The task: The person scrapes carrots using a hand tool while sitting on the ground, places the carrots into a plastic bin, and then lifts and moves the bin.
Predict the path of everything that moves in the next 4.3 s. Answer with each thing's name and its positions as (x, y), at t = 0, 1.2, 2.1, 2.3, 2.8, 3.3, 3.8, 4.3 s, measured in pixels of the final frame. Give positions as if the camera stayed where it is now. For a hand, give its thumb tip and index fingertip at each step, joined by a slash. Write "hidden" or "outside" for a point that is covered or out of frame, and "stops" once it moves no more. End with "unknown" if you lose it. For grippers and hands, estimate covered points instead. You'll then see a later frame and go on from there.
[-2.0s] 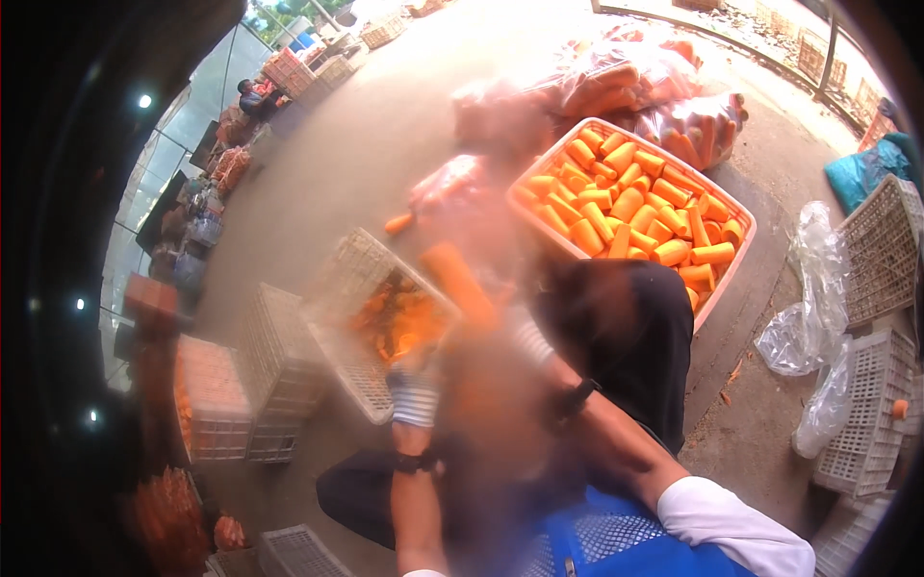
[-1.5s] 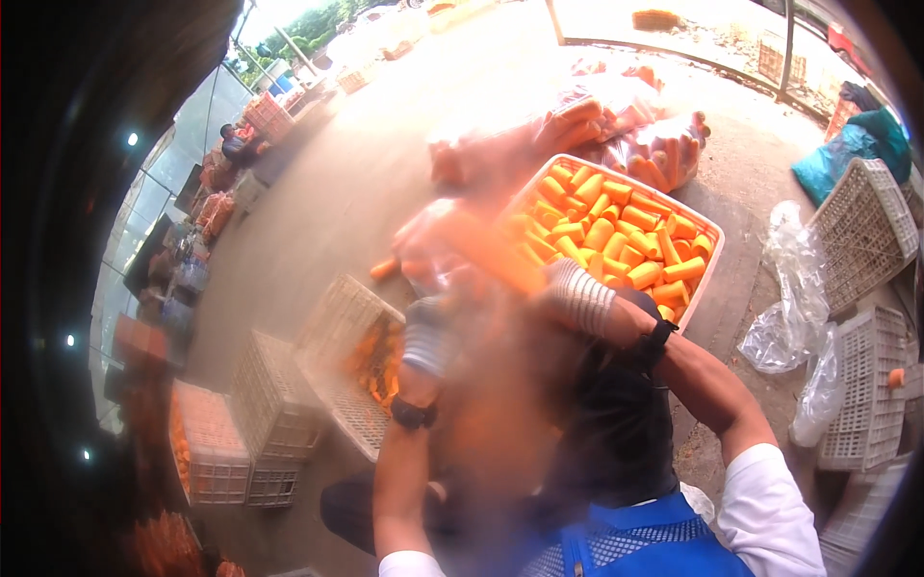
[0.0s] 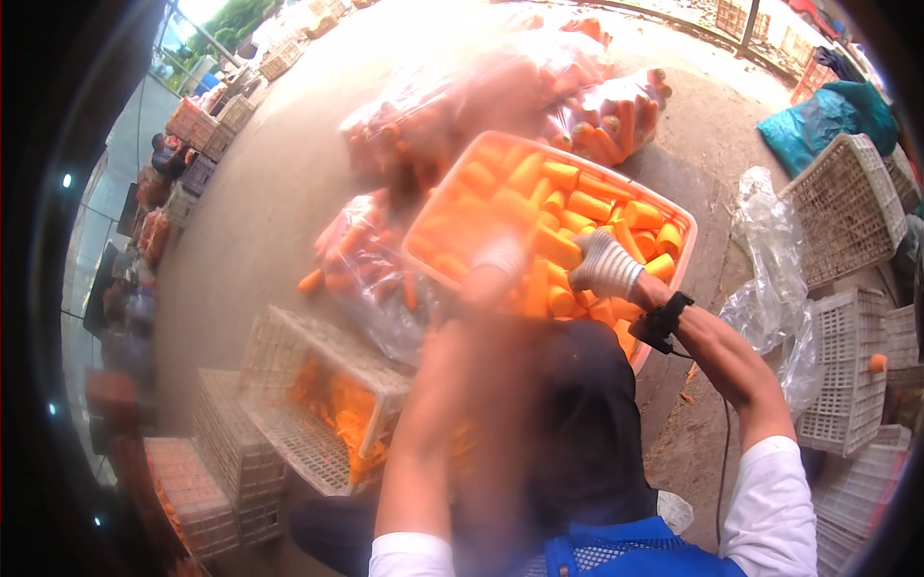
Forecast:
short peeled carrot piece: hidden hidden (586, 243) (568, 237) (574, 189) (480, 275) (381, 369) (314, 439)
left hand: (522, 248)/(518, 243) (528, 285)/(525, 289) (565, 255)/(552, 250) (558, 255)/(546, 255) (463, 302)/(461, 299) (487, 306)/(493, 300) (416, 365)/(424, 359) (359, 425)/(366, 420)
right hand: (574, 278)/(571, 264) (569, 285)/(566, 277) (568, 261)/(570, 251) (563, 259)/(568, 246) (558, 203)/(564, 211) (526, 241)/(530, 250) (407, 377)/(405, 381) (314, 428)/(312, 433)

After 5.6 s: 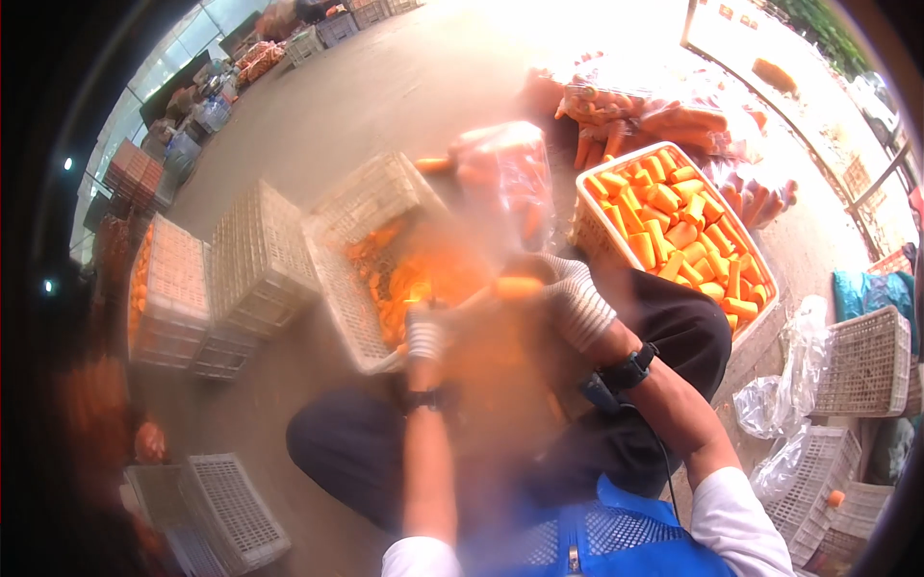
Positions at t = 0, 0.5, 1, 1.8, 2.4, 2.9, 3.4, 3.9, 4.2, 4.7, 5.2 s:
flat metal scraping knife: (459, 307) (392, 290) (392, 292) (404, 294) (406, 297) stops
short peeled carrot piece: (518, 287) (721, 195) hidden hidden hidden hidden hidden hidden hidden hidden hidden
left hand: (439, 295)/(441, 301) (418, 325)/(405, 325) (416, 323)/(402, 321) (424, 325)/(411, 327) (428, 325)/(413, 326) (429, 324)/(411, 322) (434, 321)/(418, 321) (424, 324)/(406, 322) stops
right hand: (513, 285)/(508, 277) (729, 218)/(722, 206) (701, 221)/(701, 211) (680, 221)/(680, 215) (662, 204)/(662, 197) (646, 184)/(646, 184) (641, 201)/(645, 203) (628, 187)/(635, 183) (635, 184)/(642, 173) (616, 191)/(628, 193) (605, 194)/(613, 190)

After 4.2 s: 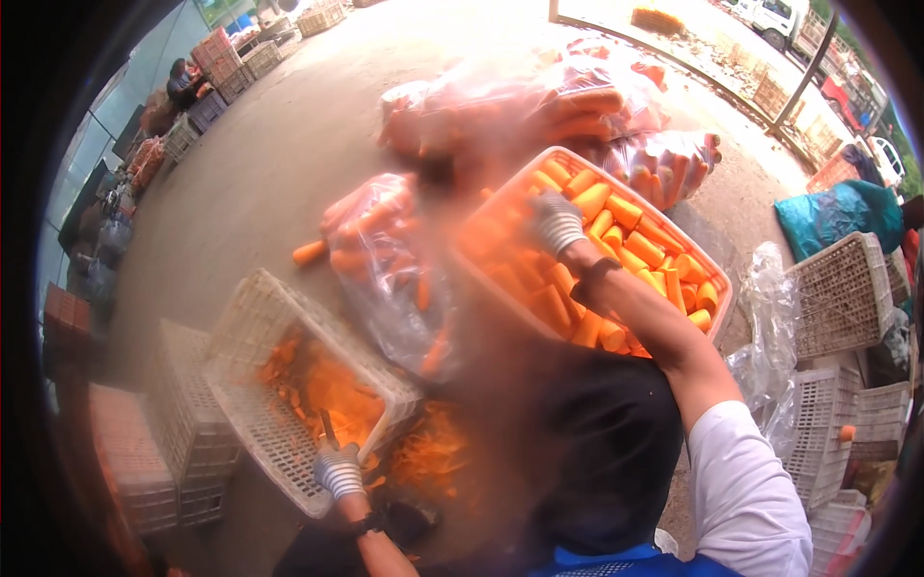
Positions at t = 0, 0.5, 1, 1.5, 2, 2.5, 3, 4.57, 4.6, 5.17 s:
left hand: (352, 447)/(338, 449) (352, 449)/(332, 445) (347, 450)/(331, 449) (360, 443)/(343, 440) (350, 447)/(333, 444) (351, 443)/(336, 443) (355, 437)/(339, 434) (352, 487)/(346, 477) (354, 487)/(349, 478) (373, 501)/(369, 495)
right hand: (517, 227)/(524, 208) (495, 248)/(512, 240) (489, 243)/(498, 232) (587, 199)/(589, 200) (588, 248)/(593, 238) (607, 240)/(612, 233) (623, 281)/(627, 279) (671, 350)/(673, 355) (672, 350)/(675, 355) (675, 341)/(680, 346)

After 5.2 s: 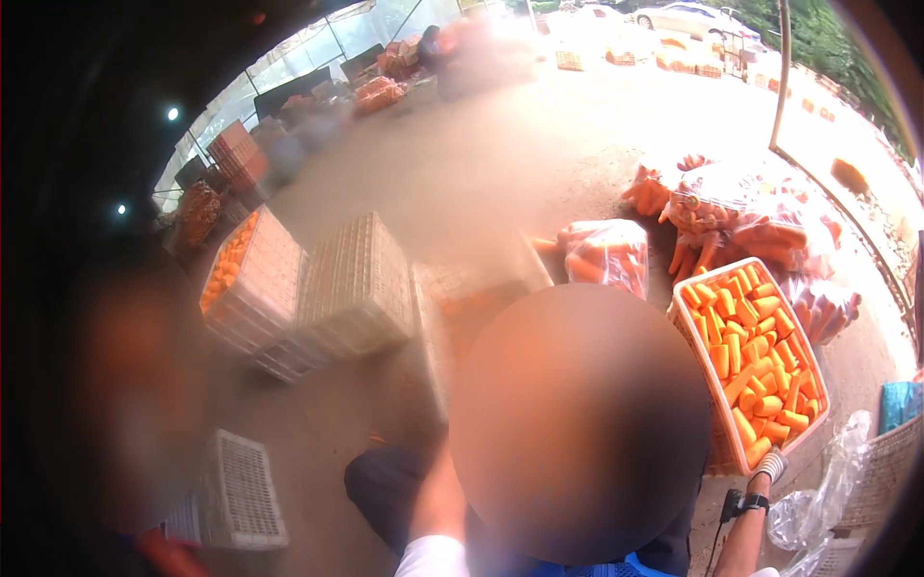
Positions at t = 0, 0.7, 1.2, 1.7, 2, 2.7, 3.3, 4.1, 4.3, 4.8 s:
left hand: (508, 435)/(505, 430) (514, 394)/(510, 378) (527, 424)/(528, 423) (542, 423)/(543, 421) (555, 428)/(558, 422) (532, 382)/(533, 384) (392, 540)/(388, 545) (331, 514)/(333, 529) (338, 533)/(342, 537) (348, 511)/(354, 515)
right hand: (773, 446)/(773, 454) (770, 423)/(763, 426) (744, 442)/(737, 451) (767, 474)/(760, 485) (778, 476)/(772, 489) (689, 458)/(689, 472) (530, 356)/(535, 368) (413, 331)/(417, 341) (479, 325)/(481, 337) (668, 384)/(670, 394)

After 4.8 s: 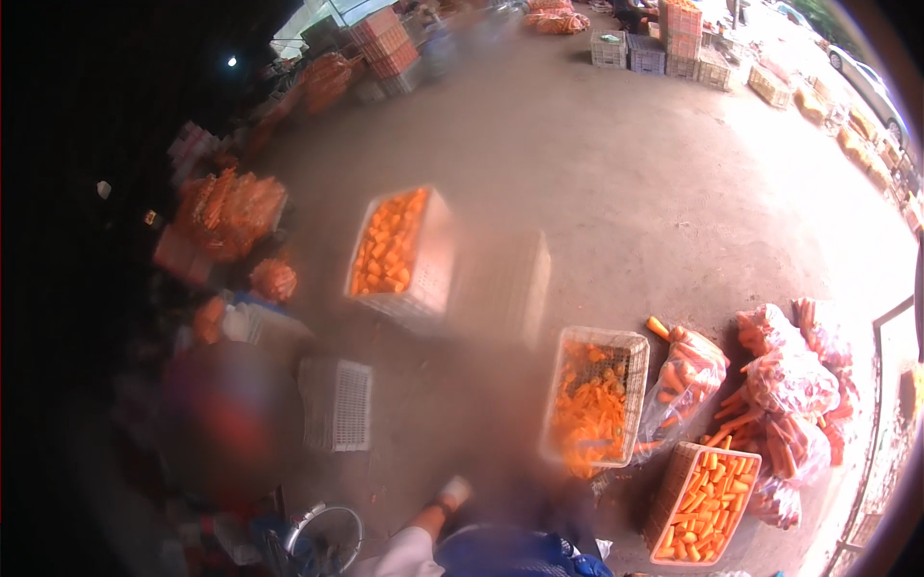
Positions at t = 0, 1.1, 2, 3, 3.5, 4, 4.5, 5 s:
left hand: (467, 488)/(468, 490) (420, 446)/(417, 444) (517, 419)/(517, 419) (569, 427)/(568, 427) (597, 456)/(595, 456) (693, 504)/(691, 503) (706, 497)/(703, 497) (702, 486)/(702, 482)
right hand: (642, 518)/(639, 523) (561, 562)/(560, 564) outside outside outside outside outside (674, 574)/(664, 567)

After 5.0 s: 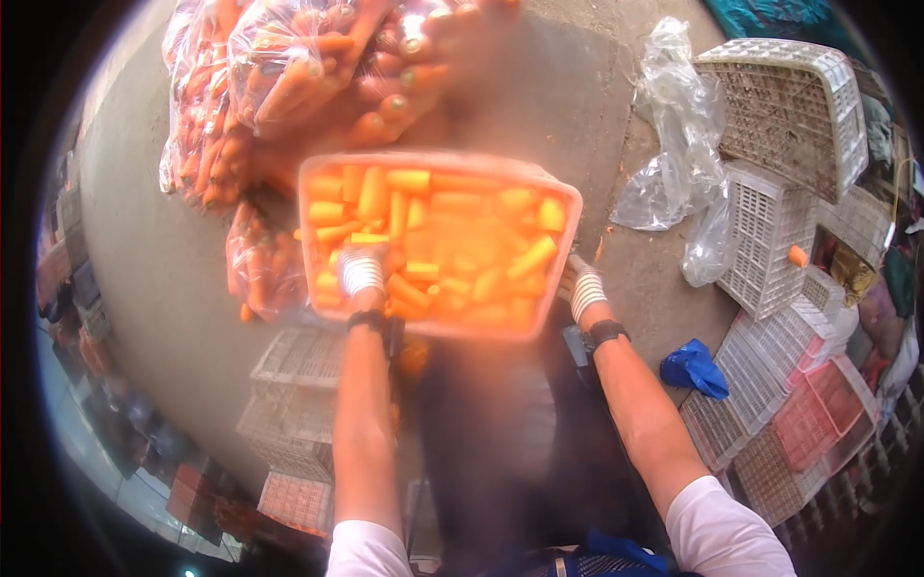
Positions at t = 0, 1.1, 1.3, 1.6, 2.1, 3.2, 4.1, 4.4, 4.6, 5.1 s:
pink plastic bin of peeled carrots: (437, 245) (408, 248) (409, 244) (418, 241) (417, 244) (429, 245) (405, 252) (437, 253) stops
left hand: (386, 249)/(380, 248) (325, 299)/(320, 304) (333, 292)/(327, 298) (301, 258)/(300, 261) (288, 233)/(294, 235) (306, 238)/(304, 239) (295, 254)/(302, 254) (310, 274)/(313, 276) (328, 278)/(324, 273) (441, 276)/(437, 256)
right hand: (580, 256)/(566, 260) (554, 231)/(540, 228) (562, 231)/(548, 229) (563, 229)/(546, 227) (562, 229)/(537, 230) (564, 234)/(542, 234) (559, 230)/(540, 230) (567, 229)/(554, 229) (575, 231)/(561, 231) (563, 229)/(547, 228)

